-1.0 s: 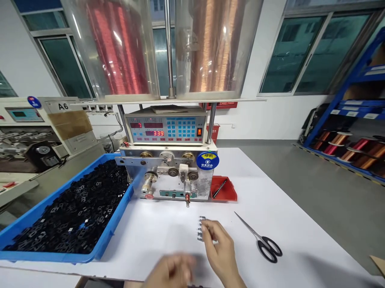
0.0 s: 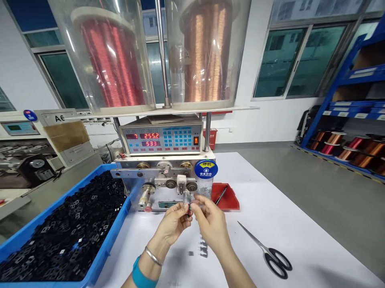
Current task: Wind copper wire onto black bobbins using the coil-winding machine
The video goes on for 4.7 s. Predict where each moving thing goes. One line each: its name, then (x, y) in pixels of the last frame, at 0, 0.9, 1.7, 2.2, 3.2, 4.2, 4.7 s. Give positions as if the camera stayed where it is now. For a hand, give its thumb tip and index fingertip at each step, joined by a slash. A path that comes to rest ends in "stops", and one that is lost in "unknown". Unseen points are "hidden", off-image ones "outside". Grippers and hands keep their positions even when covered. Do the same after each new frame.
black bobbin wound with red copper wire: (189, 210) (189, 249) (183, 253) (184, 258) (185, 261) (196, 242) (197, 247)
left hand: (190, 203)/(187, 209) (189, 245)/(189, 239) (184, 250)/(184, 243) (185, 257)/(186, 249) (189, 262)/(190, 253) (198, 232)/(199, 240) (203, 235)/(200, 245)
right hand: (195, 205)/(192, 200) (194, 243)/(192, 254) (212, 254)/(206, 254) (211, 260)/(206, 267) (192, 261)/(194, 257) (197, 244)/(199, 247) (197, 222)/(194, 221)

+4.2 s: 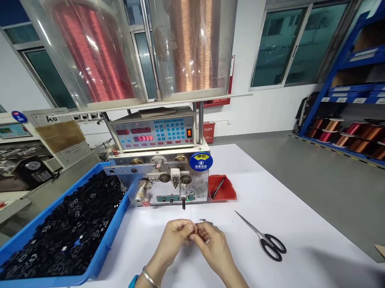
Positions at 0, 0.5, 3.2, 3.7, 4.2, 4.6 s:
black bobbin wound with red copper wire: (193, 232) (193, 237) (161, 239) (161, 239) (161, 239) hidden
black plastic bobbin: hidden hidden (134, 231) (170, 261) (170, 250) (182, 213)
left hand: (194, 222)/(196, 230) (198, 225)/(196, 234) (129, 232)/(131, 228) (170, 266)/(166, 260) (173, 258)/(171, 239) (182, 218)/(184, 208)
right hand: (194, 233)/(196, 236) (192, 213)/(191, 212) unknown

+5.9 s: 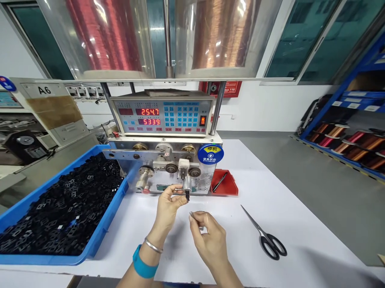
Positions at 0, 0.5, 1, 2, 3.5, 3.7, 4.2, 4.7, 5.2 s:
small metal retaining clip: (191, 214) (187, 203) stops
left hand: (188, 198)/(180, 187) (186, 197)/(180, 185) (183, 194)/(181, 185) (188, 196)/(183, 194) (184, 189)/(178, 194) (186, 188)/(177, 193) (183, 193)/(176, 199) (181, 186)/(174, 191) (181, 183)/(172, 186)
right hand: (193, 220)/(191, 221) (188, 206)/(189, 215) (187, 203)/(189, 211) (197, 191)/(198, 202) (192, 195)/(189, 181) stops

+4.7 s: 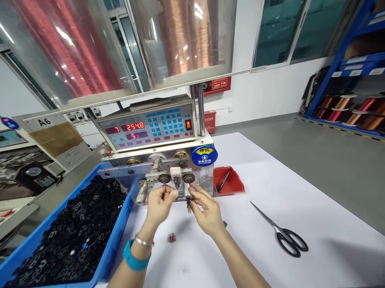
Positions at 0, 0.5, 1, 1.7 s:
left hand: (180, 195)/(174, 202) (179, 191)/(172, 197) (177, 197)/(174, 203) (159, 239)/(158, 236)
right hand: (193, 202)/(188, 190) (193, 202)/(187, 190) (193, 204)/(187, 190) (196, 200)/(200, 208)

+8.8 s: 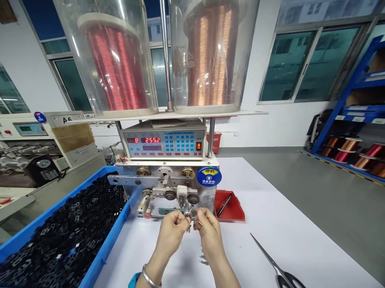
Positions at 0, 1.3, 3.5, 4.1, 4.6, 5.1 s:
black bobbin wound with red copper wire: hidden hidden (159, 266) (174, 268) stops
left hand: (190, 217)/(182, 227) (178, 278)/outside (152, 257)/(155, 251) (171, 266)/(173, 266) (175, 273)/(173, 263) (174, 273)/(173, 265)
right hand: (196, 209)/(194, 216) (233, 265)/(233, 266) (174, 273)/(172, 260) (176, 272)/(173, 267) (176, 274)/(175, 269) (173, 275)/(177, 267)

